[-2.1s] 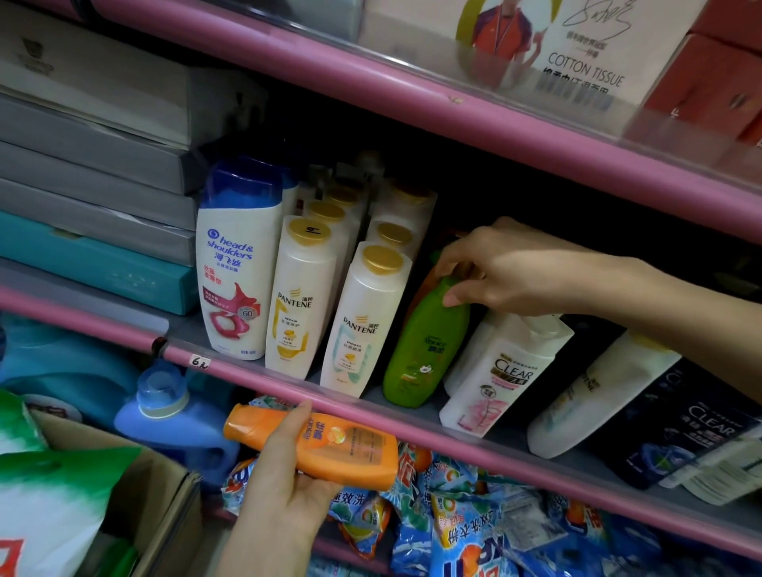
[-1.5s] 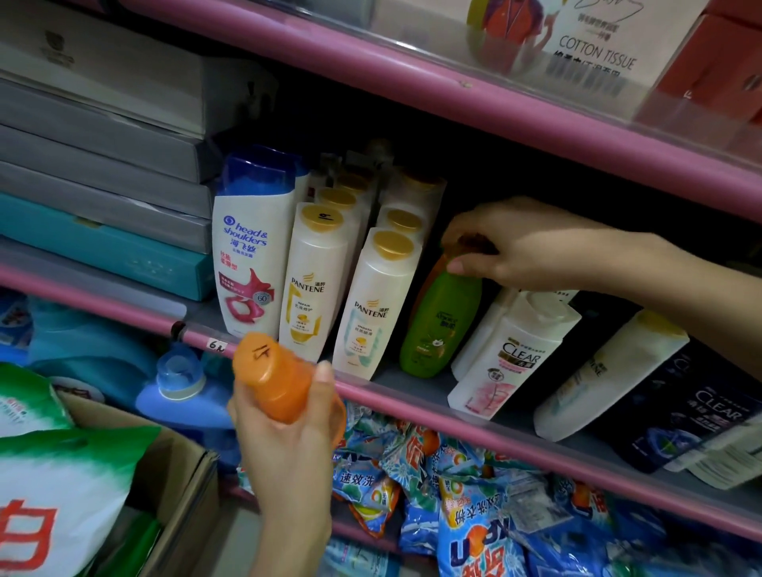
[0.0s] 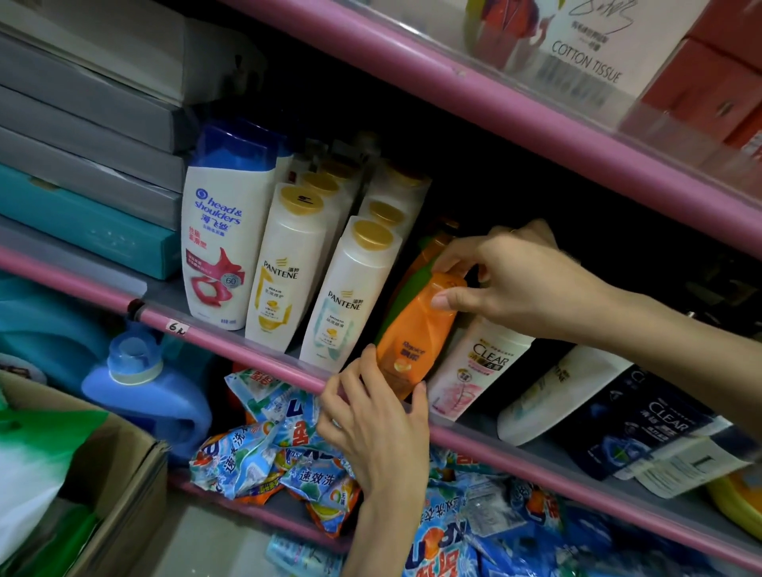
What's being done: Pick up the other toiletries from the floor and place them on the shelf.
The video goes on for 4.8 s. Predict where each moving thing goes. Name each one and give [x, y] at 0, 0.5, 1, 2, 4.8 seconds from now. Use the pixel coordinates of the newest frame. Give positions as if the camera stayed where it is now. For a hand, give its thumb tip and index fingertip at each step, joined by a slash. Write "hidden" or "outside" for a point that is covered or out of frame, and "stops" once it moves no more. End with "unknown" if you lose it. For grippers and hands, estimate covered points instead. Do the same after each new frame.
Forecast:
white Pantene bottle with gold cap: [562, 391] [578, 385] [697, 414] [640, 286] hidden
left hand: [428, 394]/[374, 359] [442, 410]/[403, 370] [656, 461]/[621, 357] [458, 303]/[419, 193] unknown
right hand: [424, 294]/[425, 264] [599, 308]/[611, 273] [658, 379]/[695, 345] [716, 326]/[662, 317] unknown

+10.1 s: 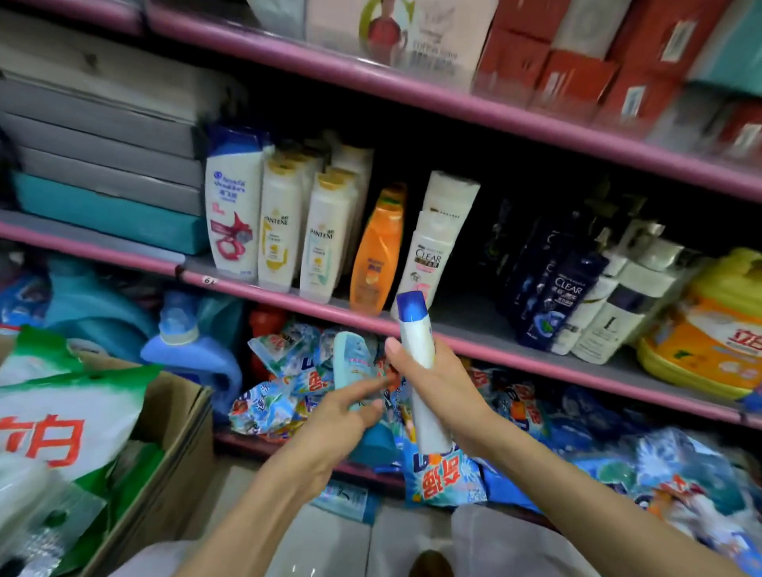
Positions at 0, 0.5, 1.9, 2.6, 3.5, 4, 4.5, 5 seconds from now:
small white Head & Shoulders bottle with blue cap: [423, 371] [418, 329] [464, 277] [468, 280] stops
light blue L'Oreal bottle: [362, 399] [379, 389] [397, 401] [397, 401] [434, 384] [452, 344] [448, 322] [494, 337]
left hand: [386, 399]/[396, 369] [439, 394]/[434, 400] [412, 378]/[421, 386] [412, 377]/[420, 386] [413, 355]/[440, 392] [444, 395]/[399, 329] [416, 336]/[443, 351] [477, 356]/[501, 372]
right hand: [381, 344]/[398, 356] [385, 310]/[435, 245] [465, 261]/[467, 246] [469, 263]/[470, 248] [428, 377]/[424, 353] [508, 283]/[499, 281] [513, 269]/[493, 269] [534, 277]/[532, 251]

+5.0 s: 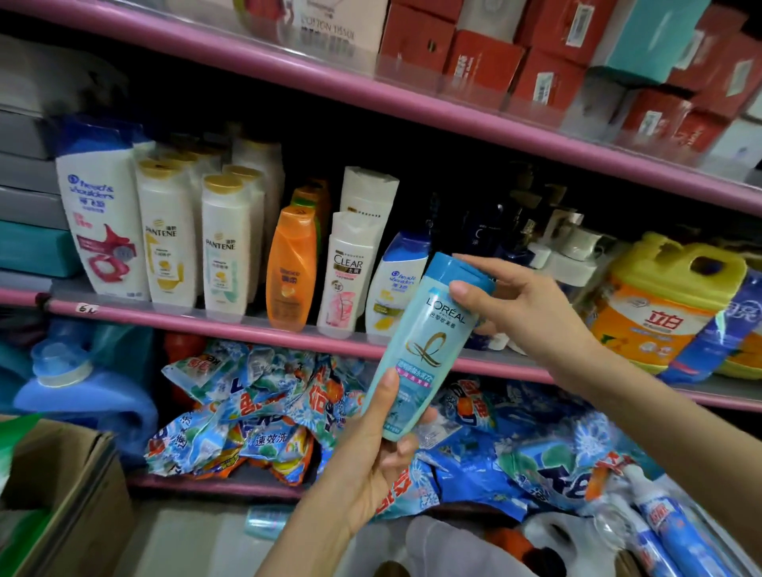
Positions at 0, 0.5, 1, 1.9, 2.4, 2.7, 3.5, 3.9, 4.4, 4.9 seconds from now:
small white Head & Shoulders bottle with blue cap: [396, 287] [416, 299] [402, 301] [396, 294] stops
light blue L'Oreal bottle: [426, 345] [469, 270] [453, 291] stops
light blue L'Oreal bottle: [272, 522] [272, 522] [272, 522] [272, 522] [272, 522] [272, 522] [281, 527] [260, 563] [226, 454] [273, 439]
left hand: [399, 377]/[429, 389] [428, 237]/[428, 187] [430, 248]/[438, 230] [355, 262]/[361, 254] [189, 306]/[196, 304] [199, 418]/[204, 423] [251, 544]/[259, 507] [245, 565]/[259, 525] [232, 478]/[223, 435] [292, 456]/[284, 412]
right hand: [454, 284]/[452, 255] [468, 244]/[484, 220] [457, 257]/[453, 231] [409, 187]/[405, 167] [272, 138]/[262, 136] [198, 416]/[190, 414] [291, 562]/[310, 515] outside/[253, 570] [249, 413]/[220, 449] [343, 401]/[321, 423]

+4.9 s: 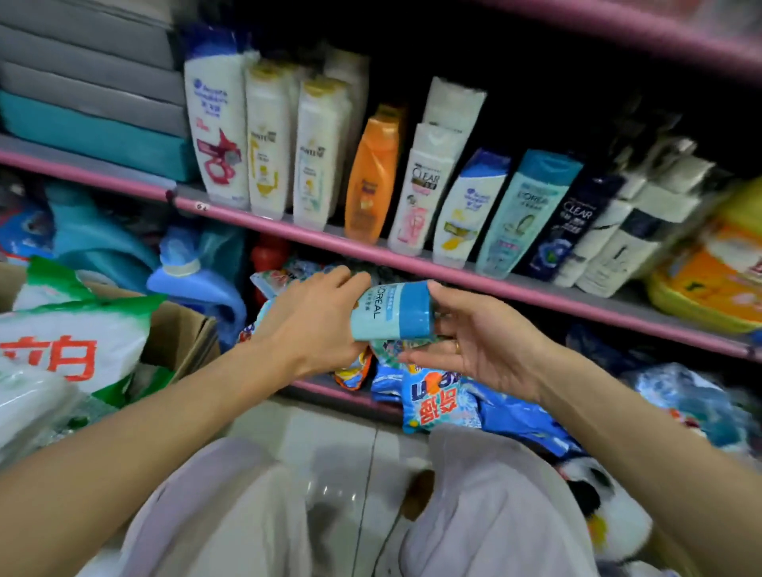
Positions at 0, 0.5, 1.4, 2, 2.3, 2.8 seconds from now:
light blue L'Oreal bottle: [355, 313] [564, 225] [551, 134] [534, 149] stops
left hand: [367, 333]/[362, 297] [455, 205]/[462, 158] [547, 186]/[567, 145] [545, 183]/[562, 146] [543, 184]/[560, 148] [547, 176]/[566, 141]
right hand: [419, 283]/[396, 302] [670, 238]/[629, 238] [572, 108]/[593, 83] [539, 152]/[529, 135] [543, 154]/[533, 136] [550, 155]/[531, 135]

